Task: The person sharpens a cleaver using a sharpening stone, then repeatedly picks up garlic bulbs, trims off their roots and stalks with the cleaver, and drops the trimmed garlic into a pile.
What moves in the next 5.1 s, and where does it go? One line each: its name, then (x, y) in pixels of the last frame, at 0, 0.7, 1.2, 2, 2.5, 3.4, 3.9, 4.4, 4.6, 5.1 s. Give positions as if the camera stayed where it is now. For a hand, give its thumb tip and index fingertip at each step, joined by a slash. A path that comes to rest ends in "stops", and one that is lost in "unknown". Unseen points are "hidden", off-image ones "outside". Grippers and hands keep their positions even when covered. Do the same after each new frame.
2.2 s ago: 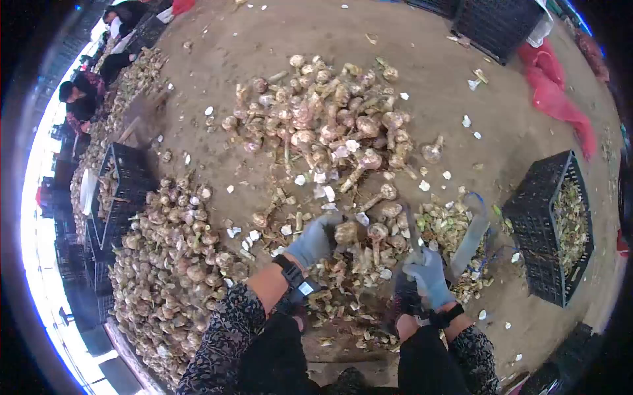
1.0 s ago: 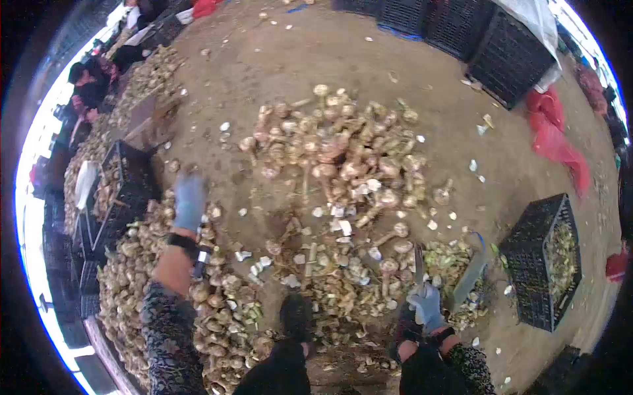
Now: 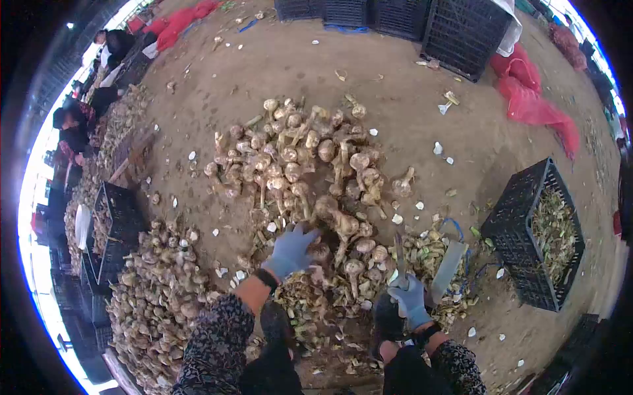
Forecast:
steel cleaver: (400, 257) (367, 269) (395, 259) (369, 262) (371, 256) (396, 249) (399, 254) (352, 218) (367, 206) (318, 233)
small garlic bulb with stalk: hidden hidden hidden hidden hidden hidden hidden (249, 272) (251, 276) (284, 284)
large pale garlic bulb: (277, 184) (277, 184) (277, 184) (277, 184) (277, 184) (277, 184) (262, 199) (266, 233) (269, 247) (269, 247)
left hand: (308, 256)/(317, 234) (288, 232)/(287, 219) (352, 206)/(346, 191) (239, 249)/(257, 234) (265, 218)/(270, 210) (295, 218)/(294, 206) (291, 217)/(281, 201) (240, 257)/(246, 251) (242, 262)/(252, 254) (294, 288)/(301, 275)
right hand: (390, 288)/(397, 284) (373, 309)/(381, 289) (386, 298)/(393, 288) (368, 306)/(376, 296) (369, 300)/(377, 290) (385, 291)/(392, 284) (388, 295)/(395, 286) (362, 253)/(368, 238) (366, 247)/(377, 237) (317, 282)/(319, 265)

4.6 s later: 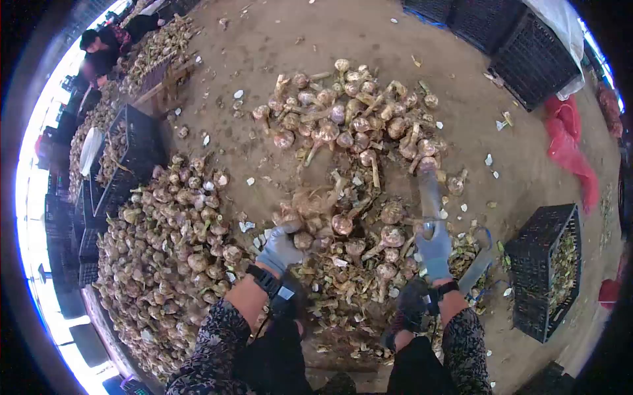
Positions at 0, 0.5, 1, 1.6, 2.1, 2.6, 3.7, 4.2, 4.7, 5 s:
steel cleaver: (428, 195) (392, 209) hidden hidden (445, 242) (458, 258) (344, 275) (349, 277) (365, 292) (454, 236)
small garlic bulb with stalk: (303, 240) (346, 257) (222, 224) hidden hidden hidden hidden hidden hidden hidden
large pale garlic bulb: (308, 202) (308, 202) (308, 202) (308, 202) (308, 202) (308, 202) (357, 254) (365, 260) (375, 270) (387, 314)
left hand: (297, 222)/(308, 215) (359, 263)/(367, 250) (214, 227)/(226, 209) (146, 155)/(141, 149) (277, 184)/(277, 179) (178, 167)/(180, 159) (360, 269)/(360, 246) (372, 277)/(366, 243) (379, 285)/(378, 253) (383, 335)/(394, 292)
right hand: (418, 233)/(429, 227) (378, 260)/(383, 242) (352, 257)/(351, 234) (422, 277)/(429, 265) (426, 284)/(435, 278) (438, 292)/(446, 278) (377, 290)/(381, 279) (377, 295)/(383, 285) (386, 292)/(393, 282) (444, 271)/(447, 267)

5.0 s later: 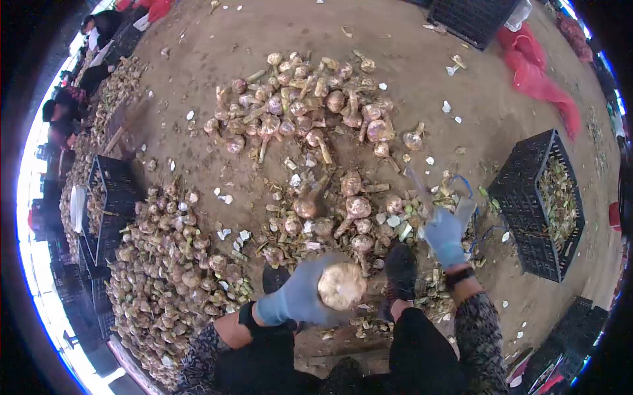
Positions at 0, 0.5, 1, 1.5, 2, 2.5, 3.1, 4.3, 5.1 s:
steel cleaver: (420, 192) (340, 259) (330, 251) (354, 247) (404, 210) (384, 224) hidden (333, 263) hidden
large pale garlic bulb: (341, 285) (330, 244) (333, 253) (336, 261) hidden hidden hidden hidden hidden
reddish garlic bulb: (306, 206) (306, 206) (306, 206) (306, 206) (306, 206) (311, 223) (321, 251) (335, 242) hidden
left hand: (346, 308)/(348, 262) (342, 278)/(335, 237) (337, 290)/(349, 275) (338, 297)/(355, 282) (159, 247)/(147, 236) (320, 214)/(309, 191) (334, 258)/(331, 221) (340, 255)/(339, 237) (344, 190)/(352, 165)
right hand: (419, 230)/(421, 225) (374, 260)/(375, 252) (365, 269)/(366, 259) (372, 270)/(374, 258) (406, 251)/(411, 246) (387, 259)/(395, 252) (373, 257)/(379, 241) (363, 257)/(362, 245) (410, 228)/(419, 226)

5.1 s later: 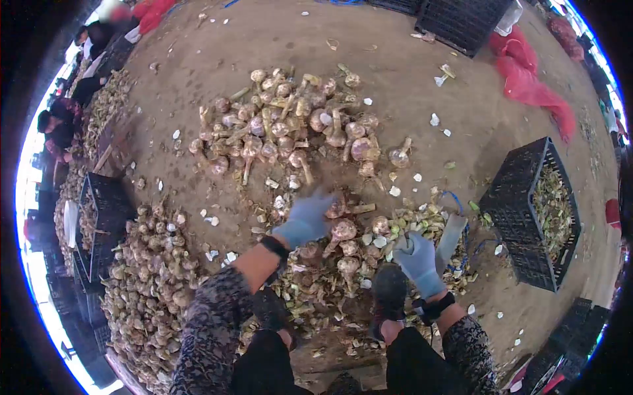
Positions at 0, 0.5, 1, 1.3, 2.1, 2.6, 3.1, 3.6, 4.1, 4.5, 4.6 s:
steel cleaver: hidden hidden (324, 250) (337, 246) (373, 233) (319, 282) (308, 292) (321, 292) (295, 306) (371, 244) (380, 239)
large muddy garlic bulb: (336, 207) (325, 215) (312, 237) (302, 255) (341, 259) (320, 266) (317, 271) (313, 276) (302, 285) (243, 282) (159, 262)
left hand: (326, 214)/(334, 188) (332, 223)/(323, 216) (326, 263)/(325, 260) (310, 259)/(304, 251) (322, 259)/(323, 247) (318, 283)/(319, 254) (314, 271)/(323, 260) (320, 293)/(320, 268) (310, 314)/(308, 278) (243, 286)/(240, 271) (171, 267)/(165, 258)
right hand: (395, 251)/(405, 248) (376, 267)/(384, 258) (350, 278)/(356, 269) (372, 283)/(375, 275) (357, 270)/(361, 253) (349, 289)/(349, 277) (344, 303)/(342, 288) (351, 291)/(351, 279) (336, 308)/(336, 296) (386, 268)/(391, 262) (387, 265)/(393, 260)

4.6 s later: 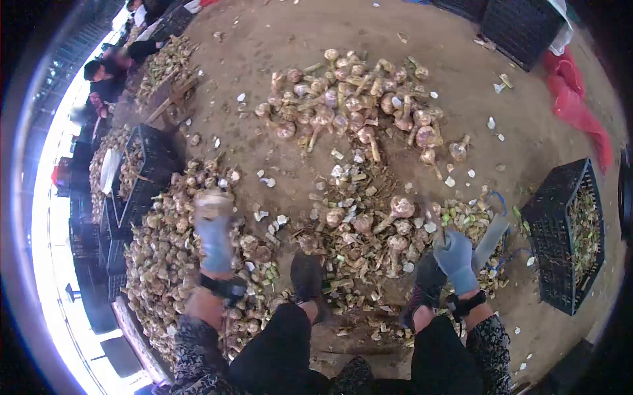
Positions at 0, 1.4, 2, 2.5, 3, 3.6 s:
steel cleaver: (435, 219) (418, 238) (358, 247) (352, 257) (410, 232) hidden
pinkish garlic bulb: (334, 217) (334, 217) (352, 225) (361, 236) hidden hidden
left hand: (226, 212)/(220, 203) (319, 229)/(326, 204) (355, 241)/(352, 212) (366, 249)/(367, 224) (373, 270)/(376, 245) (232, 228)/(227, 213)
right hand: (437, 246)/(444, 242) (415, 260)/(424, 252) (389, 265)/(391, 250) (382, 266)/(384, 251) (416, 247)/(418, 238) (444, 244)/(449, 245)

